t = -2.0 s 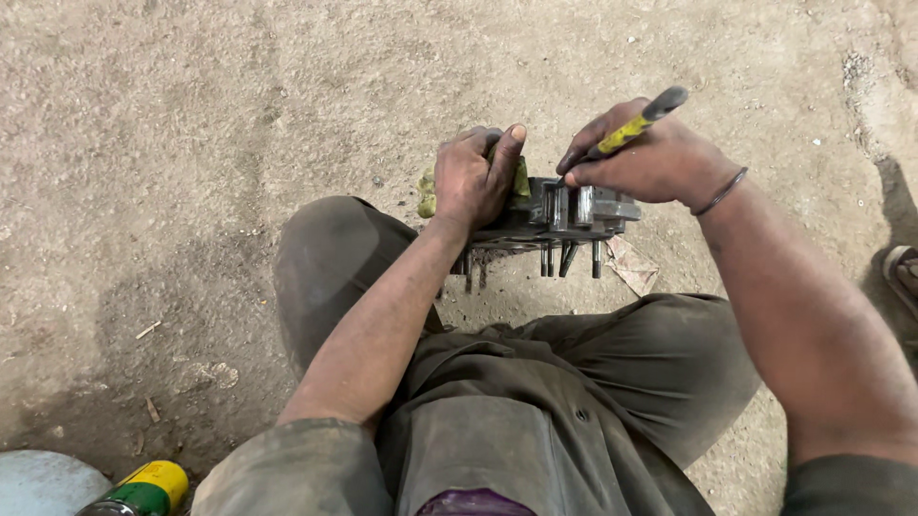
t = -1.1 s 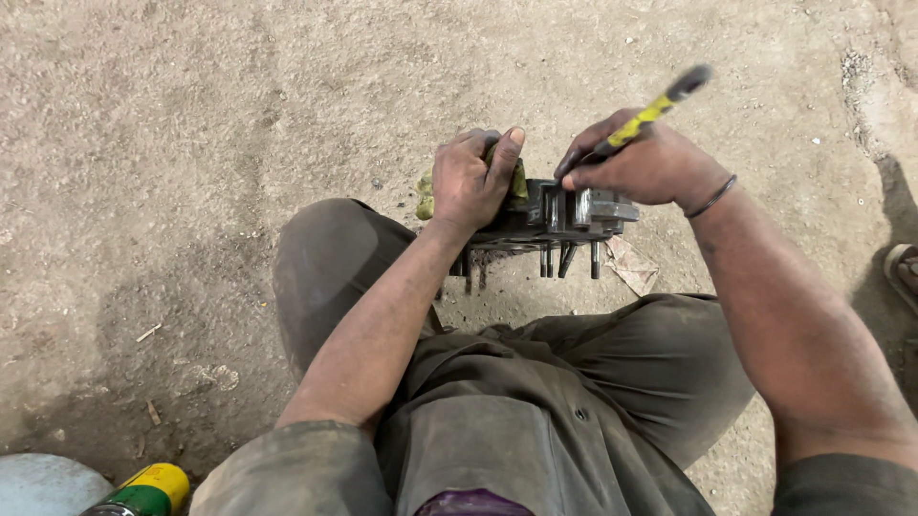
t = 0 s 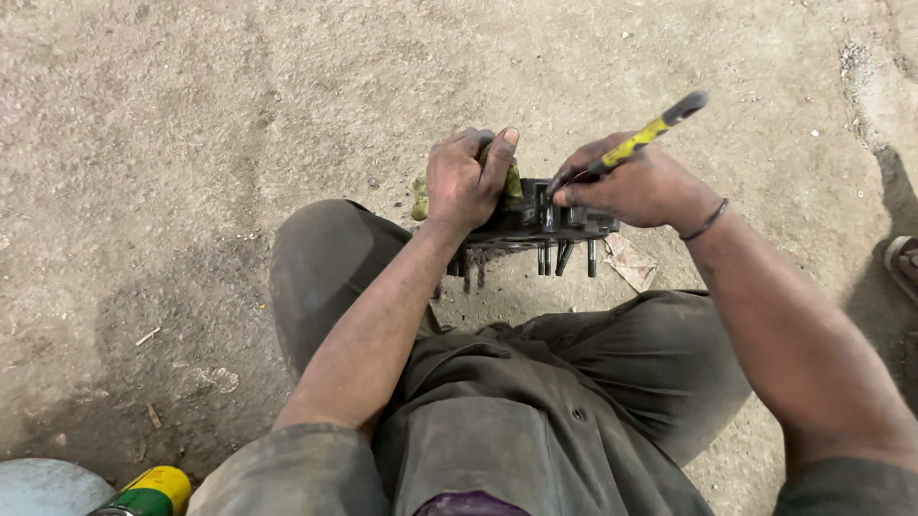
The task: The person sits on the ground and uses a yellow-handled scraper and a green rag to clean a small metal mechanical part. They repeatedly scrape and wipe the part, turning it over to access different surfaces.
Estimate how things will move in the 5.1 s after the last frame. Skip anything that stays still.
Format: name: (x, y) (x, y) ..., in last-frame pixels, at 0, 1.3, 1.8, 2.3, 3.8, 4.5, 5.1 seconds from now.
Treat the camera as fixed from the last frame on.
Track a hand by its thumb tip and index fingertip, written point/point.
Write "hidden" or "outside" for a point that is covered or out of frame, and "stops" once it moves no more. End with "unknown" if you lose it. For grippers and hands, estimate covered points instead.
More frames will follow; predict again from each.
yellow-handled scraper: (611, 158) (637, 194) (636, 201) (642, 203) (637, 184) (626, 186) (625, 217)
green rag: (459, 186) (469, 180) (475, 180) (474, 182) (470, 182) (474, 197) (489, 192)
left hand: (513, 131)/(498, 157) (533, 160)/(503, 164) (526, 160)/(503, 164) (526, 159)/(500, 165) (525, 159)/(501, 161) (528, 162)/(508, 174) (523, 151)/(506, 165)
right hand: (556, 195)/(561, 187) (578, 197)/(584, 184) (575, 198)/(577, 188) (576, 205)/(580, 196) (564, 181)/(567, 172) (574, 174)/(566, 180) (573, 207)/(584, 205)

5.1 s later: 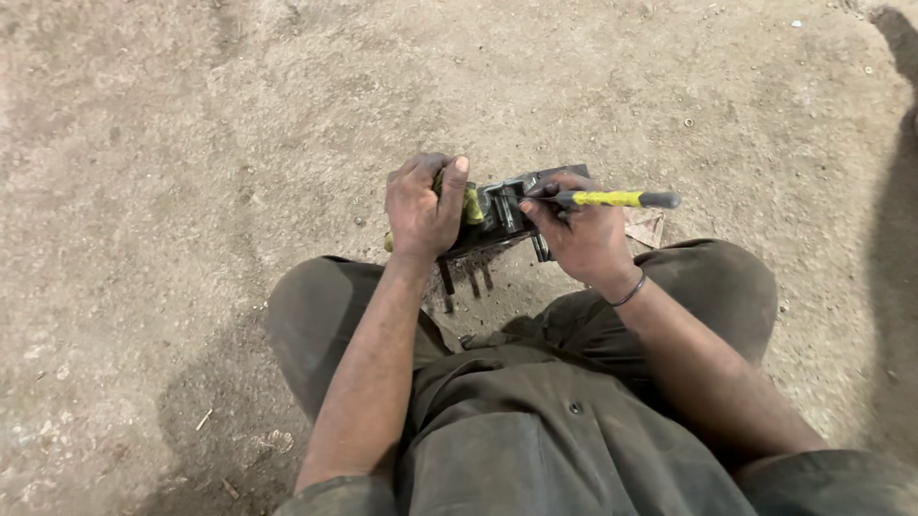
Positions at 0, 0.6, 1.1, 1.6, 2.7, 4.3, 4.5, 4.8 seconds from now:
yellow-handled scraper: (582, 198) (553, 169) (557, 174) (546, 174) (569, 161) hidden hidden (602, 102)
green rag: (445, 206) (445, 207) (445, 204) (438, 200) (435, 203) hidden (413, 205) (453, 218)
right hand: (525, 203)/(538, 196) (514, 189)/(525, 192) (516, 184)/(525, 190) (511, 186)/(523, 189) (519, 184)/(524, 180) unknown

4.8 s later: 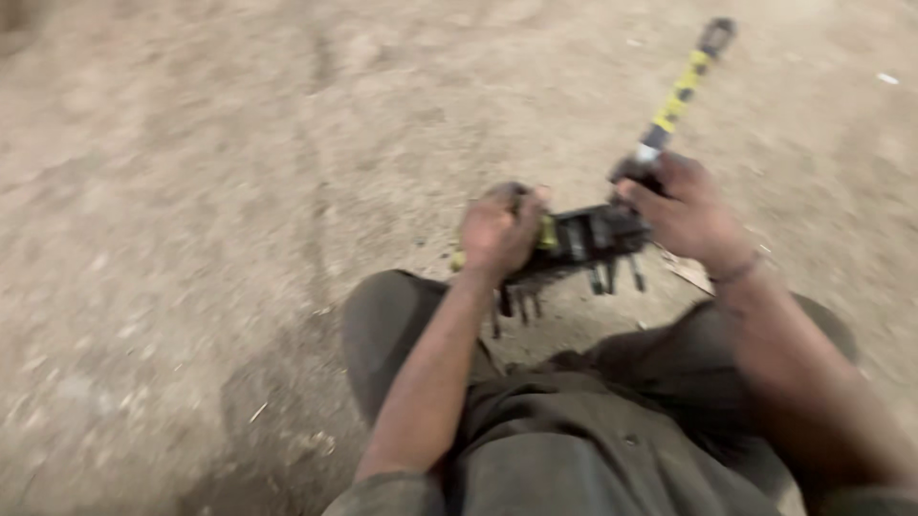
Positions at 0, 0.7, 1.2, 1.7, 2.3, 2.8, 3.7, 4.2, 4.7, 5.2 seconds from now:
yellow-handled scraper: (661, 129) (644, 119) (668, 101) (640, 120) (639, 103) (627, 105) (697, 148) (653, 186) (588, 146) (579, 147)
green rag: (509, 234) (511, 229) (514, 219) (340, 348) hidden hidden (460, 249) (437, 241) (444, 248) (445, 250)
metal casing with studs: (565, 244) (565, 244) (570, 232) (566, 251) (584, 218) (569, 229) (562, 239) (556, 231) (554, 243) (555, 243)
left hand: (540, 192)/(524, 195) (531, 196)/(520, 221) (547, 178)/(535, 196) (386, 299)/(389, 308) (375, 325)/(406, 312) (364, 305)/(377, 307) (540, 226)/(523, 226) (540, 205)/(532, 202) (548, 203)/(532, 214) (545, 197)/(531, 216)
right hand: (624, 188)/(622, 185) (611, 172)/(604, 168) (616, 151)/(614, 149) (622, 166)/(619, 164) (630, 131)/(629, 123) (615, 134)/(614, 125) (634, 188)/(635, 185) (600, 210)/(604, 200) (584, 192)/(593, 184) (576, 191)/(577, 185)

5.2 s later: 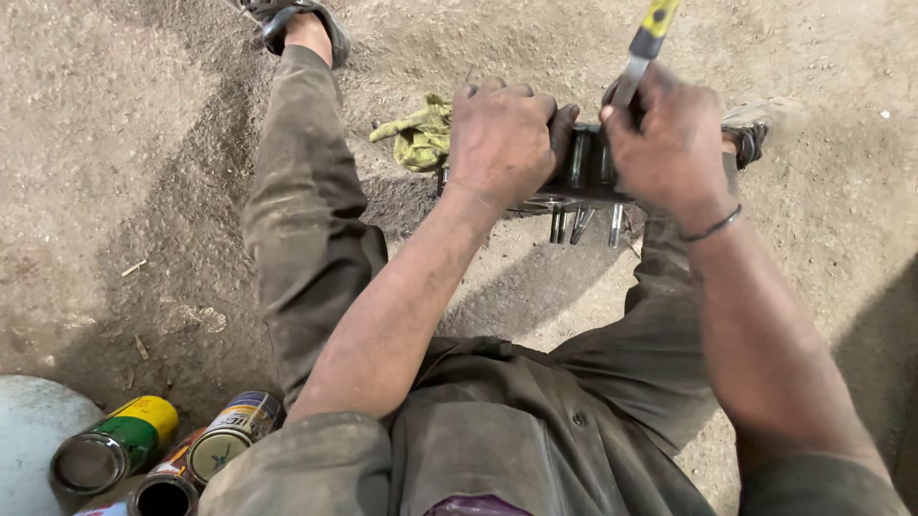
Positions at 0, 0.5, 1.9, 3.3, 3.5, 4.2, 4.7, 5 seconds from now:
yellow-handled scraper: (641, 54) (611, 71) (759, 125) (678, 256) (660, 269) (659, 228) (622, 145) (662, 266)
green rag: (420, 135) (419, 136) (456, 176) (474, 130) (475, 132) (480, 143) (543, 231) (538, 229)
metal casing with studs: (559, 171) (560, 169) (569, 193) (564, 171) (567, 167) (560, 181) (575, 193) (568, 187)
left hand: (575, 107)/(539, 128) (572, 102)/(542, 120) (542, 108)/(537, 115) (566, 75)/(534, 69) (567, 76)/(535, 72) (559, 119)/(534, 116) (589, 246)/(550, 172) (578, 241)/(542, 178)
right hand: (612, 114)/(614, 106) (600, 138)/(599, 111) (656, 147)/(665, 142) (611, 210)/(627, 204) (599, 226)/(609, 216) (653, 171)/(668, 160) (612, 98)/(637, 77) (642, 208)/(634, 215)

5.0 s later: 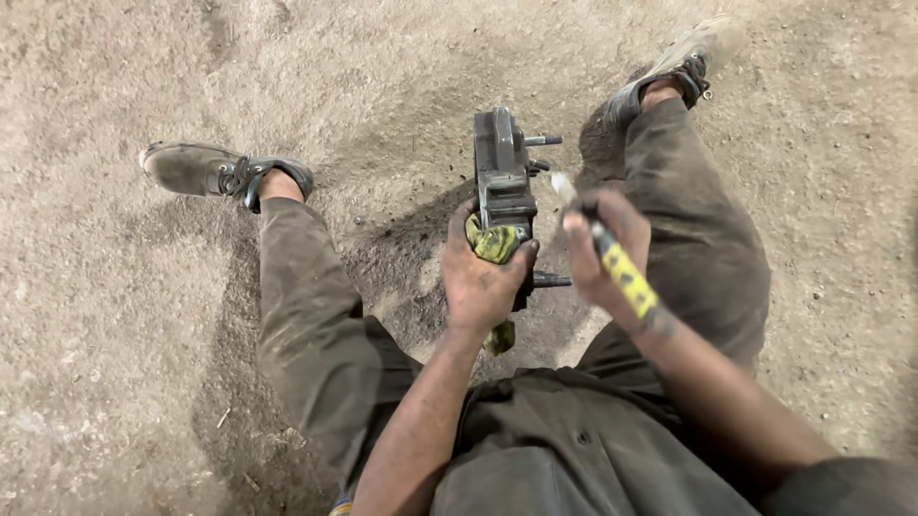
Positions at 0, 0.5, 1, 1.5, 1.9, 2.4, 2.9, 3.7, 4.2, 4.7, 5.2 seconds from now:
yellow-handled scraper: (610, 251) (562, 281) (568, 283) (550, 288) (538, 287) (566, 274) (537, 289) (562, 273) (621, 256) (599, 277) (497, 280)
green rag: (493, 252) (501, 252) (505, 251) (500, 253) (498, 249) (508, 243) (498, 238) (508, 240) (494, 234) (458, 217) (427, 230)
metal casing with studs: (505, 204) (508, 198) (507, 198) (499, 194) (514, 192) (513, 188) (515, 186) (511, 186) (505, 192) (491, 201) (500, 195)
left hand: (534, 249)/(479, 204) (542, 245)/(492, 203) (541, 243)/(490, 204) (532, 241)/(484, 204) (536, 245)/(485, 200) (540, 241)/(485, 194) (538, 234)/(483, 188) (534, 239)/(482, 190) (532, 244)/(482, 182) (492, 246)/(452, 163) (484, 231)/(463, 168)
right hand: (567, 206)/(568, 211) (538, 248)/(543, 236) (541, 249)/(545, 242) (522, 257)/(527, 245) (516, 264)/(520, 247) (529, 245)/(533, 233) (522, 254)/(526, 242) (520, 244)/(525, 234) (566, 240)/(576, 229) (559, 267)/(559, 249) (469, 270)/(474, 256)

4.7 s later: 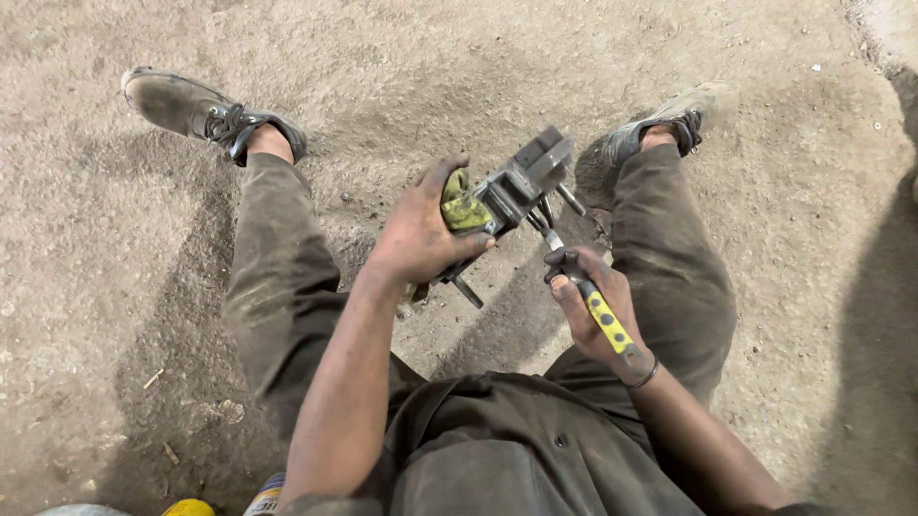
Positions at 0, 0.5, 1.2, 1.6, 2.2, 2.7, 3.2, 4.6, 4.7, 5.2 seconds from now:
yellow-handled scraper: (590, 294) (498, 281) (546, 339) (571, 210) (581, 175) (577, 182) (579, 202) (615, 222) (613, 240) (555, 156)
green rag: (459, 215) (425, 223) (385, 199) (387, 190) (392, 194) (393, 188) (393, 187) (406, 189) (403, 190) (419, 198)
metal casing with studs: (495, 205) (503, 201) (469, 190) (473, 191) (476, 193) (474, 188) (475, 187) (482, 190) stops
left hand: (489, 249)/(461, 160) (479, 234)/(474, 167) (448, 215)/(431, 135) (453, 213)/(449, 143) (457, 218)/(455, 145) (453, 209)/(452, 139) (454, 210)/(452, 142) (464, 213)/(462, 141) (461, 216)/(459, 142) (454, 220)/(445, 155)
right hand: (555, 278)/(553, 263) (472, 267)/(477, 254) (560, 337)/(515, 280) (563, 215)/(556, 178) (527, 163)/(501, 151) (524, 173)/(503, 165) (528, 188)/(502, 176) (549, 239)/(522, 233) (552, 245)/(523, 240) (536, 151)/(536, 124)

